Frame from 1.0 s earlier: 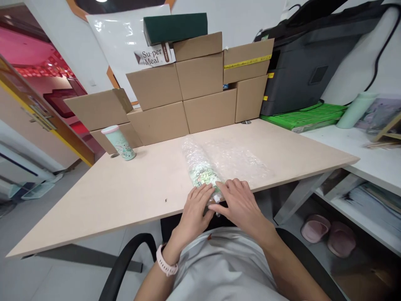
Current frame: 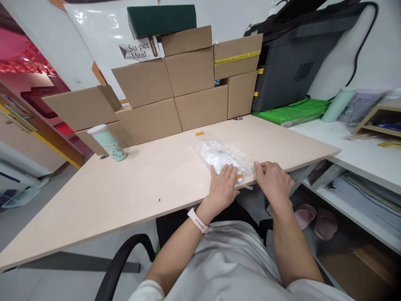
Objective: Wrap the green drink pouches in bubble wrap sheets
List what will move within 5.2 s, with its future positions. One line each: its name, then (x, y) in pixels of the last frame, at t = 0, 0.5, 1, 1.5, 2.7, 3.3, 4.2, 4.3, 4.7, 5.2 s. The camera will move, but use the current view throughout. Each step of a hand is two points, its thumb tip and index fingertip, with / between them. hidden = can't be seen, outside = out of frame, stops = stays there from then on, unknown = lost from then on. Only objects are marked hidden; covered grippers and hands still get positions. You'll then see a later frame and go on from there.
green and white drink pouch: (222, 165) (215, 167) (212, 165) (211, 190) (203, 180) (201, 172) (200, 172) (189, 173) (196, 174) (195, 171)
clear bubble wrap sheet: (223, 161) (217, 162) (213, 162) (211, 197) (205, 182) (201, 173) (197, 167) (192, 159) (204, 152) (198, 162)
left hand: (238, 190)/(242, 169) (229, 192)/(235, 178) (222, 192)/(226, 180) (206, 176)/(216, 157) (206, 171)/(199, 159) (201, 176)/(194, 160) (208, 187)/(194, 167) (199, 183)/(178, 165) (198, 188)/(196, 174) (190, 190)/(186, 176)
right hand: (252, 164)/(255, 172) (237, 169)/(242, 175) (236, 168)/(233, 170) (225, 193)/(215, 178) (197, 164)/(193, 155) (201, 166)/(201, 155) (205, 162)/(204, 157) (200, 153)/(197, 149) (231, 132)/(227, 124) (199, 159)/(196, 171)

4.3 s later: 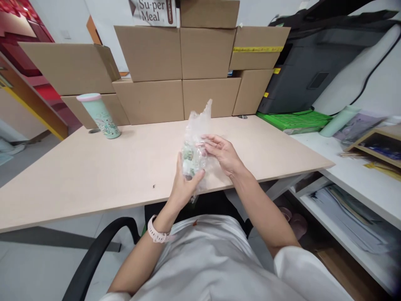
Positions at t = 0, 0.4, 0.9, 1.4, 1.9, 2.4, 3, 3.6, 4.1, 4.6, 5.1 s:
green and white drink pouch: (190, 163) (199, 165) (198, 162) (179, 176) (193, 172) (192, 173) (187, 174) (168, 169) (168, 182) (175, 177) (197, 169)
clear bubble wrap sheet: (196, 148) (210, 143) (203, 152) (202, 159) (223, 162) (221, 160) (219, 161) (221, 162) (221, 161) (222, 163) (227, 157)
left hand: (200, 174)/(181, 152) (199, 180)/(199, 165) (190, 180)/(187, 165) (185, 192)/(178, 174) (161, 191)/(149, 177) (160, 200)/(164, 196) (160, 201)/(164, 195) (155, 202)/(157, 200) (156, 200)/(155, 199) (175, 202)/(157, 181) (223, 187)/(224, 178)
right hand: (206, 144)/(202, 139) (242, 127)/(239, 118) (206, 150)/(199, 161) (194, 174)/(188, 173) (197, 191)/(194, 174) (197, 193)/(193, 174) (194, 178)/(195, 157) (178, 171)/(175, 168) (176, 185)/(174, 181) (175, 200)/(176, 180) (219, 179)/(219, 184)

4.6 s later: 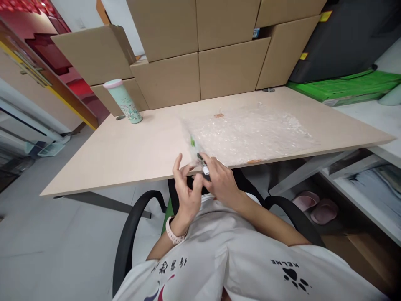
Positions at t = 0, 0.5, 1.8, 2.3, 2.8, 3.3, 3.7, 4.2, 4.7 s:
green and white drink pouch: (197, 152) (217, 145) (245, 136) (247, 138) (239, 136) (242, 137) (239, 136) (240, 148) (231, 159)
clear bubble wrap sheet: (244, 136) (250, 131) (258, 127) (255, 128) (248, 127) (238, 131) (231, 131) (243, 142) (234, 152)
left hand: (198, 173)/(181, 155) (244, 161)/(246, 154) (271, 154)/(268, 135) (249, 152)/(238, 132) (237, 143)/(221, 130) (267, 155)/(267, 135) (265, 165)/(265, 141) (246, 167)/(260, 157) (237, 185)/(247, 177)
right hand: (197, 173)/(197, 156) (240, 155)/(240, 160) (263, 146)/(262, 140) (249, 154)/(255, 140) (240, 152)/(242, 145) (256, 141)/(256, 148) (257, 139)/(256, 135) (280, 148)/(269, 159) (244, 156)/(237, 169)

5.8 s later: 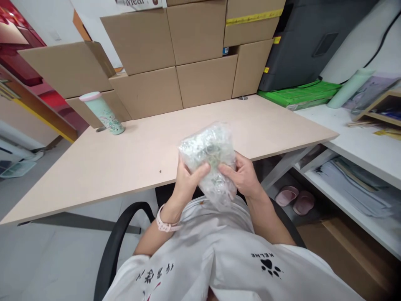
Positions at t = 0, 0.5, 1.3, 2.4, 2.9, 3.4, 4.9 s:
green and white drink pouch: (211, 158) (199, 159) (198, 141) (208, 149) (181, 157) (168, 160) (198, 157)
clear bubble wrap sheet: (210, 161) (200, 161) (193, 127) (205, 146) (196, 145) (199, 152) (230, 146)
left hand: (199, 149)/(184, 135) (202, 156)/(197, 140) (196, 149)/(183, 133) (198, 157)/(186, 140) (207, 166)/(209, 147) (185, 166)/(182, 147) (181, 168)/(178, 173)
right hand: (209, 152)/(210, 136) (199, 150)/(191, 141) (206, 146)/(213, 122) (216, 139)/(212, 134) (208, 154)/(203, 155) (222, 149)/(220, 151) (203, 156)/(206, 143)

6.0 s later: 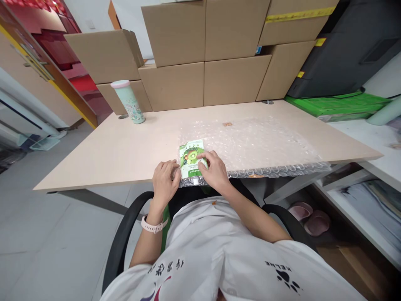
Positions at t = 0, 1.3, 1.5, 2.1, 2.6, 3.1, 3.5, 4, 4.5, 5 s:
green and white drink pouch: (192, 159) (221, 152) (221, 150) (223, 153) (245, 147) (238, 150) (235, 140) (245, 142) (244, 150) (238, 149)
clear bubble wrap sheet: (251, 145) (263, 141) (264, 139) (264, 143) (257, 136) (255, 138) (242, 137) (242, 139) (244, 145) (238, 146)
left hand: (181, 170)/(182, 167) (247, 166)/(245, 147) (240, 165)/(239, 150) (216, 157)/(202, 140) (268, 172)/(267, 152) (231, 149)/(223, 139) (251, 160)/(250, 141) (268, 166)/(273, 150) (249, 169)/(261, 163) (239, 176)/(257, 154)
right hand: (201, 162)/(196, 158) (245, 159)/(249, 170) (244, 160)/(239, 160) (232, 167)/(226, 158) (269, 155)/(271, 149) (238, 168)/(244, 152) (242, 152)/(237, 161) (260, 152)/(255, 152) (276, 155)/(280, 158) (257, 158)/(251, 163)

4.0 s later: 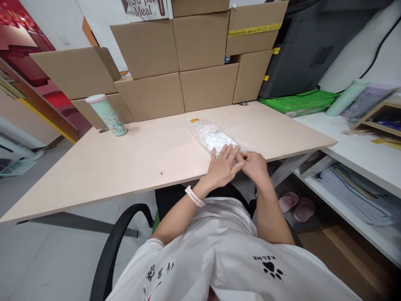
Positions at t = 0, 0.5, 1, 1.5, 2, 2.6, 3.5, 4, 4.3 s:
green and white drink pouch: (221, 144) (222, 151) (215, 152) (219, 161) (213, 165) (213, 155) (203, 160) (209, 150) (210, 152)
clear bubble wrap sheet: (218, 141) (221, 147) (214, 148) (219, 156) (204, 149) (214, 160) (205, 162) (208, 146) (211, 140)
left hand: (243, 164)/(245, 149) (228, 168)/(238, 162) (219, 177)/(231, 154) (219, 181)/(230, 172) (221, 172)/(231, 146) (216, 164)/(197, 141) (202, 155)/(199, 142) (205, 157)/(199, 144) (196, 150)/(198, 142)
right hand: (235, 151)/(232, 152) (250, 152)/(254, 155) (231, 158)/(227, 163) (230, 159)/(229, 171) (226, 175)/(222, 174) (223, 155)/(222, 153) (205, 153)/(201, 142) (218, 151)/(222, 129) (216, 138)/(214, 125)

